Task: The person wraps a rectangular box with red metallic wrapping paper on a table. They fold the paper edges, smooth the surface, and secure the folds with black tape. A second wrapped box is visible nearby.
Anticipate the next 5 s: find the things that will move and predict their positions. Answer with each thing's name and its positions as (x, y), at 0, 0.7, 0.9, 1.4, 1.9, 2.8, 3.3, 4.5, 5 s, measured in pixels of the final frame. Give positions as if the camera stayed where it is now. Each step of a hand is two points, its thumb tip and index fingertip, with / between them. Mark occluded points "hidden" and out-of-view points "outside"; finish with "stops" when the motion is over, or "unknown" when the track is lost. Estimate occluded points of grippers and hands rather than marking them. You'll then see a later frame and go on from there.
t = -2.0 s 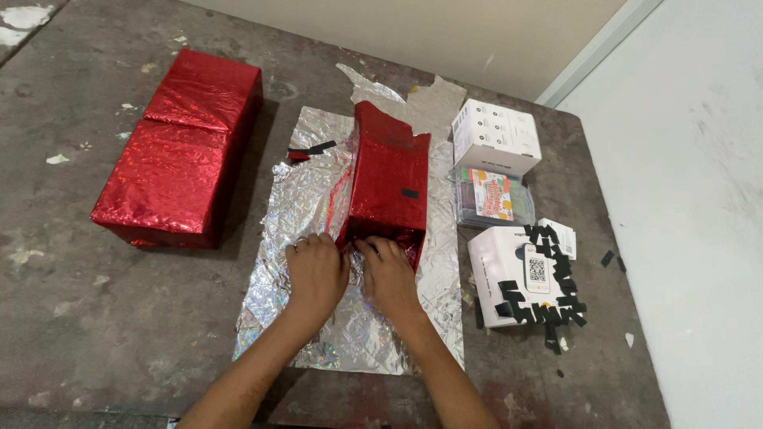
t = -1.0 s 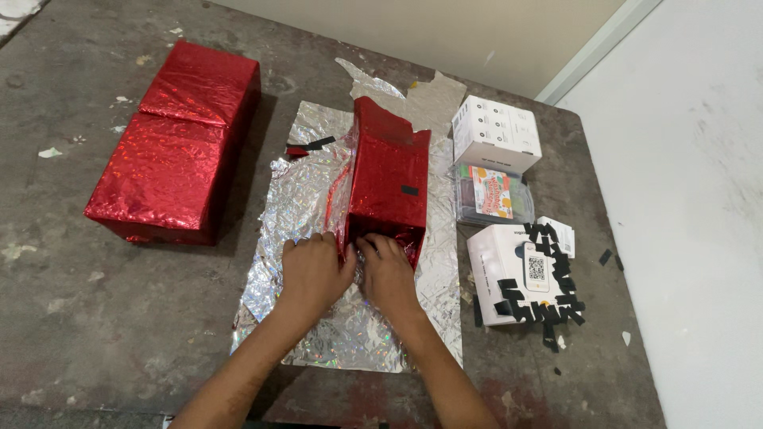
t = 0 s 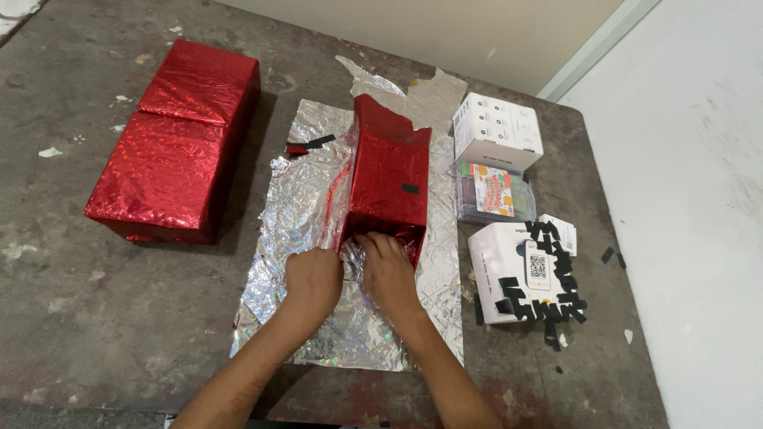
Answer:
left hand: (332, 267)/(329, 274) (342, 267)/(342, 265) (355, 273)/(351, 262) (368, 263)/(362, 253) (354, 256)/(362, 239) (343, 247)/(351, 244) (327, 229)/(344, 217) (348, 243)/(367, 227) (348, 246)/(367, 229)
right hand: (368, 260)/(361, 235) (371, 267)/(360, 239) (371, 267)/(363, 242) (401, 261)/(390, 233) (398, 263)/(385, 238) (388, 277)/(376, 231) (389, 269)/(376, 236) (377, 281)/(374, 277) (373, 278)/(364, 255)

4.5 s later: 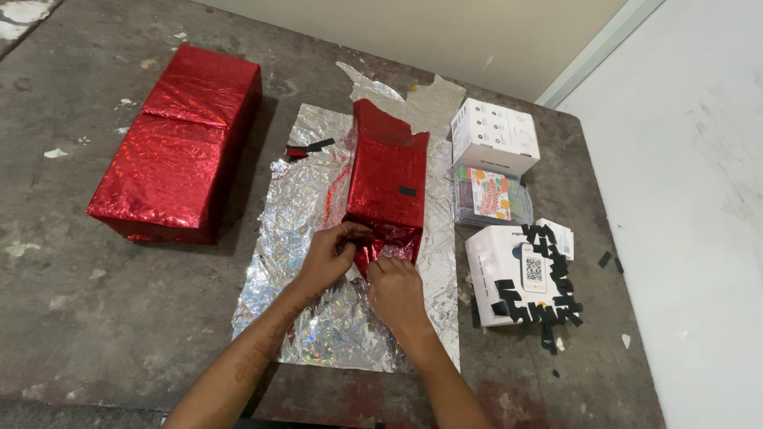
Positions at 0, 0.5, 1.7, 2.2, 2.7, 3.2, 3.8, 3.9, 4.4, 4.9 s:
left hand: (348, 246)/(367, 230) (348, 249)/(367, 232) (344, 248)/(350, 238) (349, 274)/(361, 255) (344, 250)/(346, 244) (342, 258)/(344, 255) (342, 255)/(344, 253) (342, 254)/(344, 253) (335, 244)/(330, 245) (345, 249)/(356, 231)
right hand: (376, 283)/(373, 279) (373, 280)/(364, 258) (377, 279)/(375, 249) (377, 272)/(370, 243) (381, 272)/(372, 251) (371, 283)/(359, 262) (374, 287)/(374, 280) stops

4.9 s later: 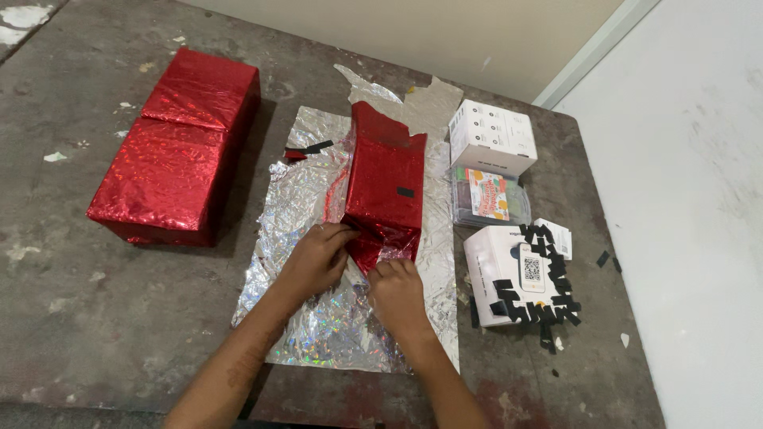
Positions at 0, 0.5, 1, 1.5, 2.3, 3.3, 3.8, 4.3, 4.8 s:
left hand: (344, 251)/(354, 233) (368, 275)/(371, 244) (370, 280)/(368, 242) (371, 284)/(370, 235) (369, 279)/(358, 265) (371, 285)/(357, 278) (366, 279)/(367, 268) (368, 282)/(370, 272) (365, 281)/(361, 271)
right hand: (374, 290)/(374, 283) (412, 247)/(429, 246) (392, 261)/(404, 272) (389, 261)/(381, 247) (392, 266)/(379, 249) (387, 272)/(372, 252) (404, 262)/(393, 252) (401, 263)/(389, 248) (401, 271)/(385, 247)

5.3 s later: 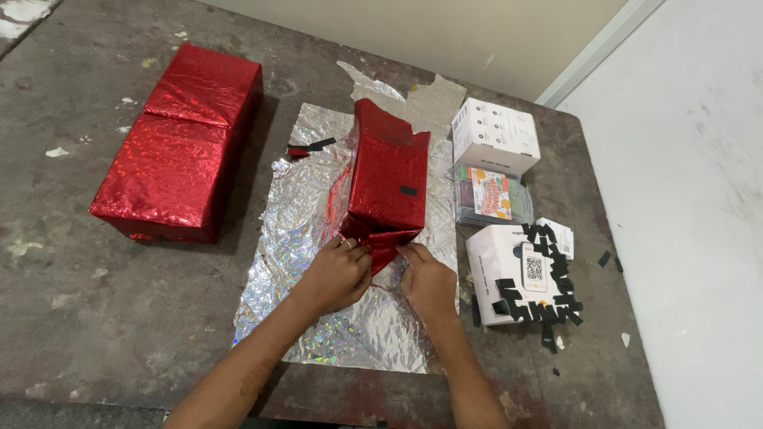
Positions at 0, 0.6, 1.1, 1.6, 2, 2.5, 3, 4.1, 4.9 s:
left hand: (367, 273)/(361, 266) (357, 268)/(363, 261) (361, 271)/(360, 263) (362, 271)/(359, 264) (359, 270)/(359, 262) (361, 272)/(360, 263) (359, 272)/(362, 261) (355, 261)/(348, 259) (333, 242)/(325, 241)
right hand: (410, 263)/(400, 246) (390, 279)/(384, 274) (383, 286)/(374, 282) (400, 278)/(377, 270) (397, 284)/(373, 277) (387, 294)/(374, 287) (390, 279)/(377, 268) (400, 264)/(394, 250) (400, 263)/(394, 250)

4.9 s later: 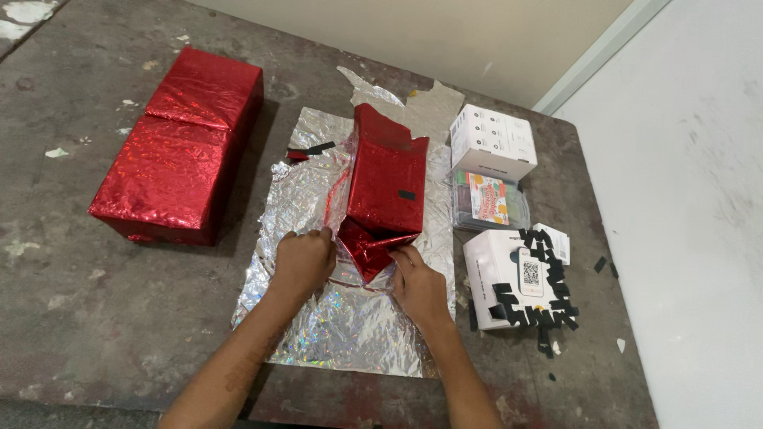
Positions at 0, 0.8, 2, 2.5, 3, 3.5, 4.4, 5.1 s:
left hand: (332, 244)/(324, 244) (365, 264)/(353, 260) (359, 270)/(366, 258) (373, 267)/(369, 256) (367, 267)/(369, 260) (368, 252)/(377, 234) (373, 243)/(375, 227) (369, 239)/(374, 229)
right hand: (398, 267)/(392, 254) (400, 270)/(393, 251) (404, 269)/(396, 246) (401, 263)/(395, 249) (404, 261)/(398, 247) (408, 260)/(405, 253) (392, 246)/(407, 227) (379, 239)/(393, 210)

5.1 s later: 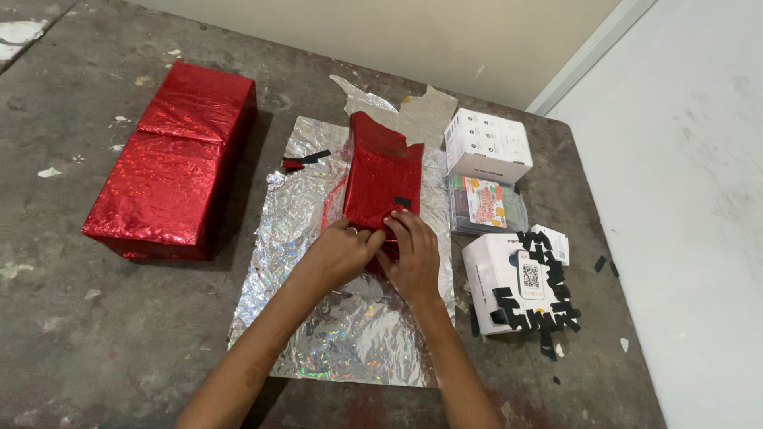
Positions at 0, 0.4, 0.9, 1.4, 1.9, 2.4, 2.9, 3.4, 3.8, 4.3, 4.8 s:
left hand: (366, 249)/(371, 239) (365, 253)/(372, 235) (366, 253)/(374, 240) (364, 243)/(361, 208) (363, 240)/(359, 209) (362, 240)/(369, 210) stops
right hand: (377, 249)/(389, 220) (378, 245)/(389, 219) (379, 241)/(389, 220) (376, 237)/(390, 221) (375, 238)/(389, 221) (378, 236)/(390, 219) (493, 244)/(497, 227) (513, 297)/(515, 289) (514, 299)/(515, 294) (515, 309)/(526, 307) (516, 310)/(522, 308)

